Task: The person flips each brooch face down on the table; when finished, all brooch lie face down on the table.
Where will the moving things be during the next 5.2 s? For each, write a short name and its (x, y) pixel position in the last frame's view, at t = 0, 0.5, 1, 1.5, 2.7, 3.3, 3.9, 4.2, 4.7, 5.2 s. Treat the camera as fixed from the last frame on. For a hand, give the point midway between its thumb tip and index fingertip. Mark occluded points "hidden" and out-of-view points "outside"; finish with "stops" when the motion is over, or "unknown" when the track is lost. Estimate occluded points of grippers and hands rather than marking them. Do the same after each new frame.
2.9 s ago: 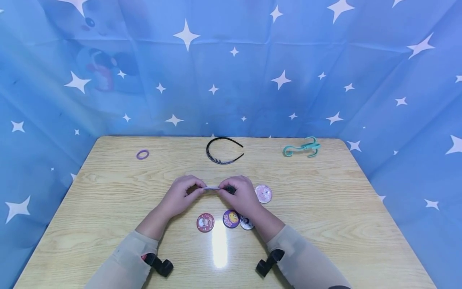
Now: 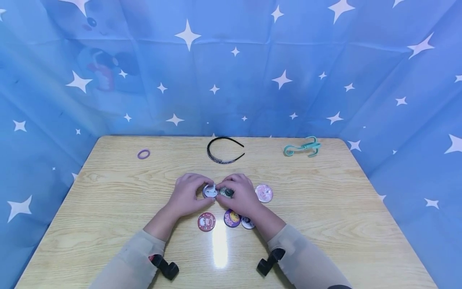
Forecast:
pale pink brooch: (264, 193) (264, 193) (264, 193) (267, 193) (273, 195) stops
left hand: (220, 192) (230, 193) (237, 194) (232, 193) (231, 194) (232, 193) (230, 193) stops
right hand: (222, 193) (230, 184) (231, 184) (232, 188) (235, 192) (234, 192) (235, 190) stops

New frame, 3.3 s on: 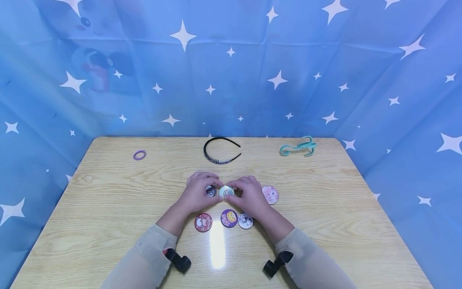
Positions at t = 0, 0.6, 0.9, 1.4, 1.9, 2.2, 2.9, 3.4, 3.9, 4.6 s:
red brooch with yellow star: hidden (241, 192) (241, 192) hidden hidden hidden hidden hidden hidden (251, 193)
right hand: (231, 192) (231, 190) (231, 188) (232, 187) (232, 187) (233, 188) (232, 192) (232, 197) (232, 196) (249, 191)

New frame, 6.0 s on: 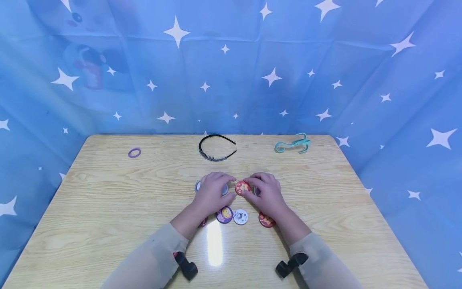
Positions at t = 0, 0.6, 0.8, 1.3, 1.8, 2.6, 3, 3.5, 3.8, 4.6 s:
right hand: (248, 187) (248, 187) (250, 186) (250, 186) (251, 186) (251, 187) (250, 187) (248, 192) (248, 192) (269, 189)

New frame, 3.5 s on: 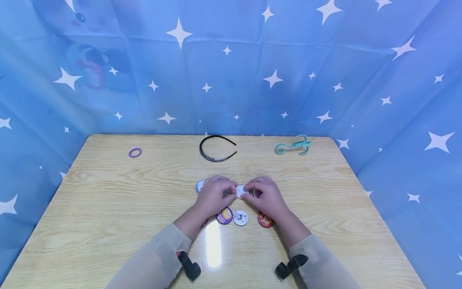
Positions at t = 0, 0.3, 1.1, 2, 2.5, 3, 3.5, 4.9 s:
left hand: (241, 197) (241, 197) (244, 192) (262, 191) stops
right hand: (248, 193) (248, 193) (269, 190) stops

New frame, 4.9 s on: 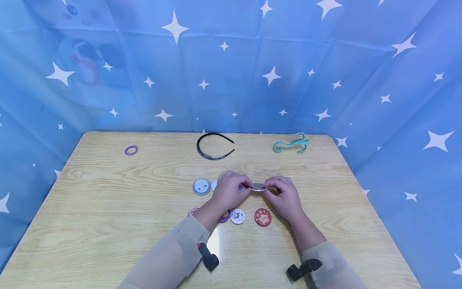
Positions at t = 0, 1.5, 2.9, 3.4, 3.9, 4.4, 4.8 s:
left hand: (258, 189) (259, 192) (210, 204) (204, 212) (201, 215) stops
right hand: (269, 189) (270, 189) (257, 192) (237, 202) (211, 217) (207, 219) (207, 215)

